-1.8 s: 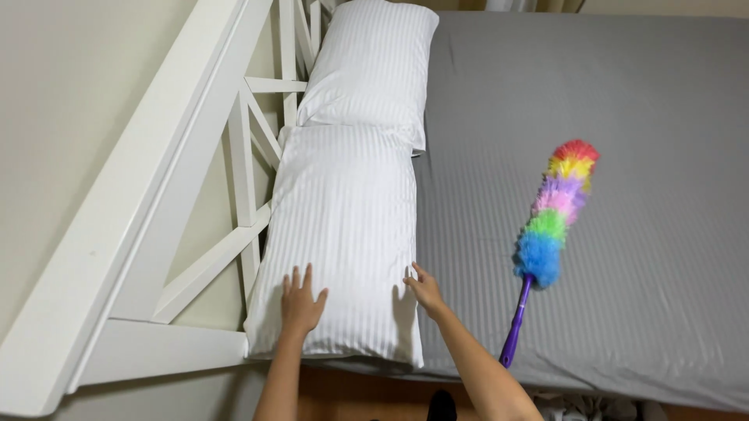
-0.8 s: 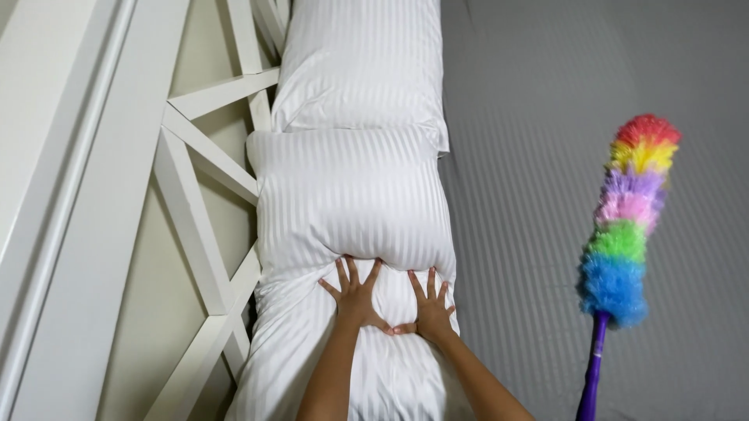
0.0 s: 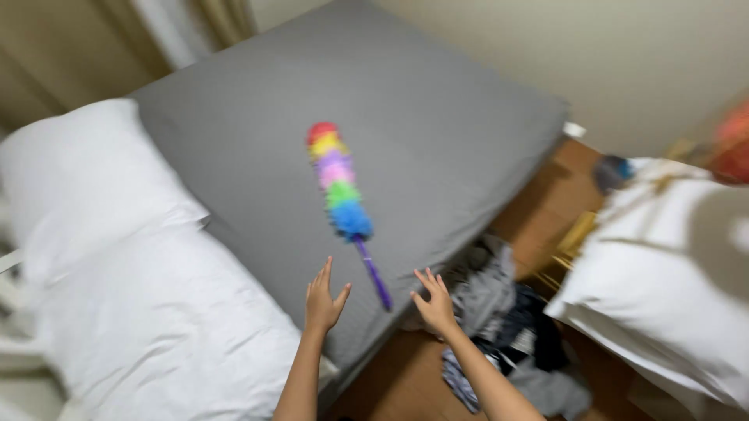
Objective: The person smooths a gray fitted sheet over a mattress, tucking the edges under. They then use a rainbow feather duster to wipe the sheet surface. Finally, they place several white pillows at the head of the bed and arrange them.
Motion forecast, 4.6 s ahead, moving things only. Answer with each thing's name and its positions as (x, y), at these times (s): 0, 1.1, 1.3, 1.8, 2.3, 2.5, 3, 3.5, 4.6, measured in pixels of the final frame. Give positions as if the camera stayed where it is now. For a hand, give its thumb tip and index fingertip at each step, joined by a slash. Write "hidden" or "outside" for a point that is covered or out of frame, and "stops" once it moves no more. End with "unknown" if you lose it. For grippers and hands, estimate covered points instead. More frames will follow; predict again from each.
white striped pillow: (667, 275) (667, 275) (667, 275) (675, 243) (709, 260) (701, 277) (633, 335) (451, 296) (391, 159)
left hand: (352, 287)/(330, 259) (652, 268)/(652, 241) (642, 262)/(635, 238) (658, 230)/(611, 209) (680, 234)/(673, 225) (673, 246)/(664, 238) (605, 310)/(598, 297) (411, 298)/(407, 284) (288, 288)/(260, 281)
right hand: (413, 295)/(417, 271) (695, 301)/(722, 296) (709, 283)/outside (748, 254)/outside outside outside (725, 405)/(711, 399) (530, 296)/(520, 295) (351, 243)/(346, 229)

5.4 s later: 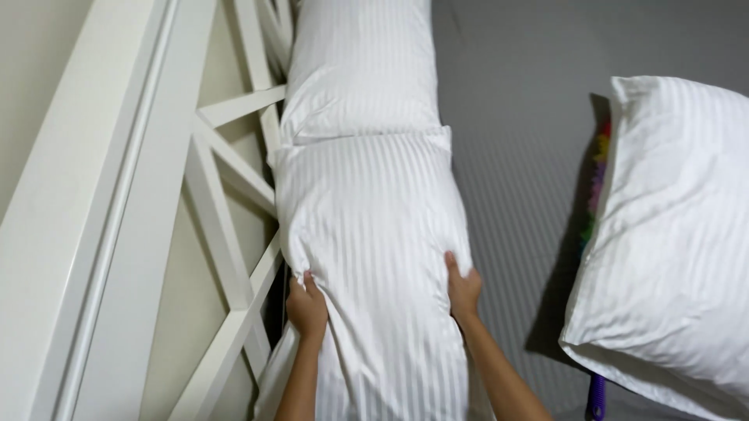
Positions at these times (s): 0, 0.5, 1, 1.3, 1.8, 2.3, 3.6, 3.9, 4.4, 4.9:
white striped pillow: (372, 275) (471, 261) (472, 239) (482, 244) (473, 254) (477, 263) (476, 252) (480, 255) (491, 259) (501, 260)
left hand: (314, 274)/(309, 281) (502, 212)/(501, 193) (504, 206)/(496, 178) (509, 208)/(502, 178) (468, 172)/(461, 151) (489, 261)/(491, 227) (363, 292)/(356, 298) (410, 245)/(406, 236) (478, 268)/(462, 226) (452, 263)/(420, 263)
right hand: (452, 257)/(457, 265) (560, 265)/(597, 252) (538, 156)/(563, 131) (547, 202)/(568, 186) (540, 208)/(570, 195) (499, 259)/(527, 239) (537, 346)/(541, 361) (537, 316)/(558, 303) (527, 277)/(574, 267) (575, 301)/(568, 312)

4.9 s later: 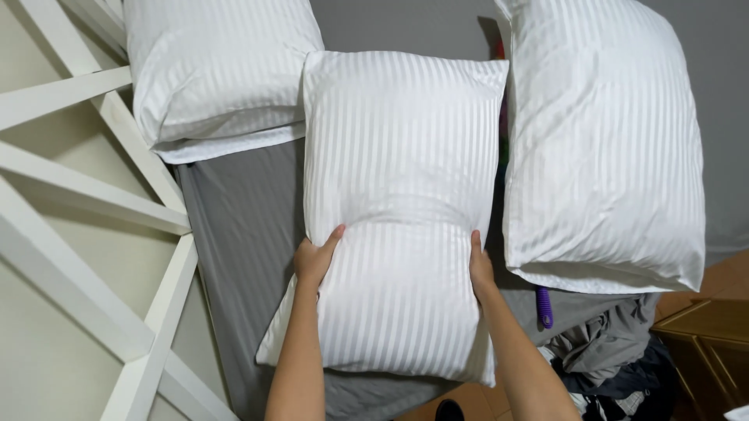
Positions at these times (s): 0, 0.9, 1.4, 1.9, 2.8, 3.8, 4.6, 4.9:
white striped pillow: (398, 213) (258, 287) (277, 273) (275, 236) (246, 188) (260, 194) stops
white striped pillow: (222, 64) (222, 64) (222, 64) (222, 64) (253, 12) (398, 66) (374, 117) (384, 132)
left hand: (345, 231)/(320, 239) (298, 303)/(259, 284) (252, 264)/(196, 274) (305, 172)/(266, 154) (306, 186)/(273, 166) (365, 158)/(358, 159) (360, 135)/(314, 122) (378, 91)/(349, 70)
right hand: (474, 231)/(475, 243) (325, 316)/(333, 271) (385, 265)/(396, 245) (371, 199)/(372, 191) (373, 19)/(375, 26) (476, 152)/(477, 146) (414, 127)/(433, 107) (419, 102)/(426, 76)

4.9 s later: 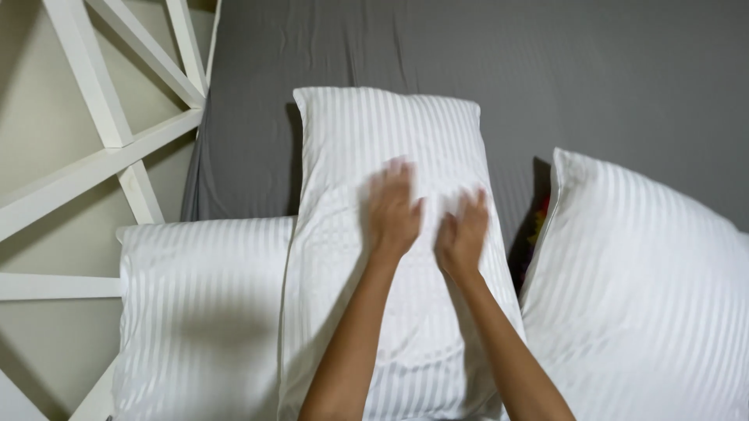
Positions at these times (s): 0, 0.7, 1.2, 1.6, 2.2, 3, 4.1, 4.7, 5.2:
white striped pillow: (396, 251) (394, 255) (410, 235) (452, 186) (438, 217) (435, 207) (415, 222) (399, 204) (401, 207)
left hand: (405, 200)/(381, 172) (386, 271)/(359, 236) (359, 369)/(355, 293) (386, 343)/(380, 283) (367, 291)/(348, 281) (400, 337)/(355, 308) (337, 308)/(332, 297) (387, 341)/(364, 289) (375, 302)/(325, 308)
right hand: (446, 219)/(462, 194) (485, 270)/(500, 263) (496, 291)/(497, 303) (433, 244)/(447, 225) (416, 270)/(435, 247) (516, 278)/(543, 291) (371, 300)/(373, 296) (470, 278)/(509, 264) (478, 280)/(487, 296)

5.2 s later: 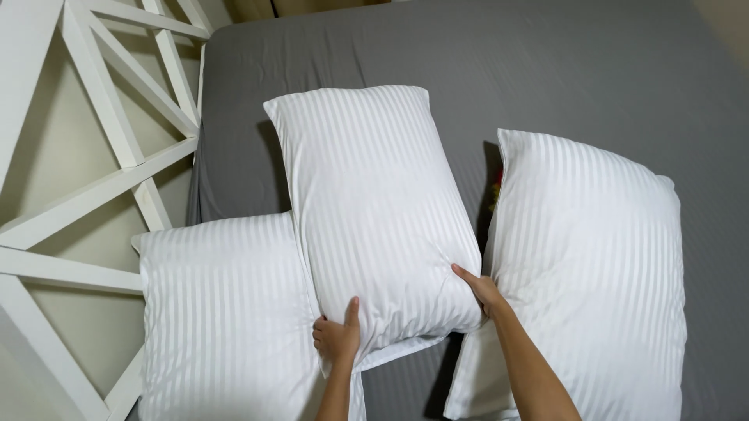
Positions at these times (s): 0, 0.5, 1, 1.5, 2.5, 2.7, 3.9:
white striped pillow: (234, 327) (234, 327) (234, 327) (234, 327) (275, 318) (252, 322) (256, 357)
white striped pillow: (374, 216) (381, 223) (282, 143) (266, 141) (256, 138) stops
left hand: (361, 305)/(319, 320) (350, 317)/(349, 307) (206, 216)/(189, 189) (216, 251)/(197, 223) (196, 261)/(197, 272) (156, 242)/(154, 243) outside/(216, 420)
right hand: (453, 270)/(469, 285) (458, 253)/(447, 248) (344, 164)/(330, 156) (338, 215)/(351, 211) (341, 235)/(352, 230) (325, 242)/(344, 218) (286, 417)/(299, 375)

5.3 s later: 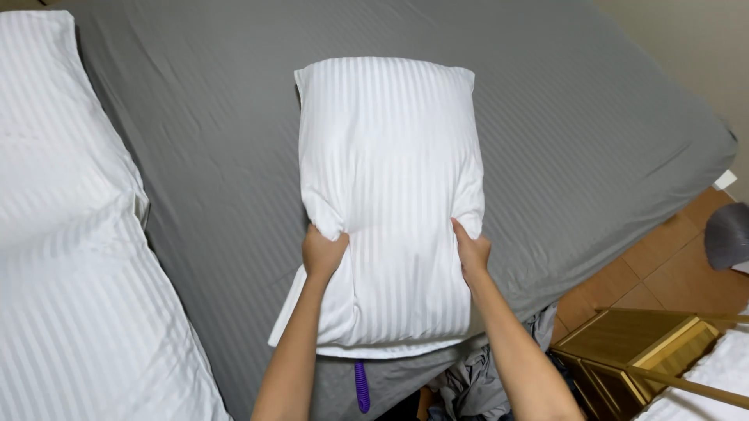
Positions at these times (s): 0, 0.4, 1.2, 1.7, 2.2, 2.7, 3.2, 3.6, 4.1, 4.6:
white striped pillow: (389, 205) (274, 224) (256, 239) (272, 229) (263, 230) (236, 252) (228, 273) (239, 275) (251, 301) (270, 287)
left hand: (346, 236)/(316, 227) (216, 289)/(196, 279) (284, 228)/(266, 199) (225, 225)/(196, 234) (243, 167)/(208, 162) (280, 257)/(228, 244) (253, 347)/(212, 339) (221, 363)/(233, 357) (207, 388)/(226, 371) (209, 382)/(230, 363)
right hand: (458, 222)/(467, 230) (385, 244)/(393, 244) (296, 214)/(314, 179) (357, 168)/(373, 157) (271, 151)/(301, 131) (290, 240)/(325, 202) (356, 312)/(404, 289) (394, 300)/(414, 301) (406, 322)/(396, 319) (386, 281)/(411, 269)

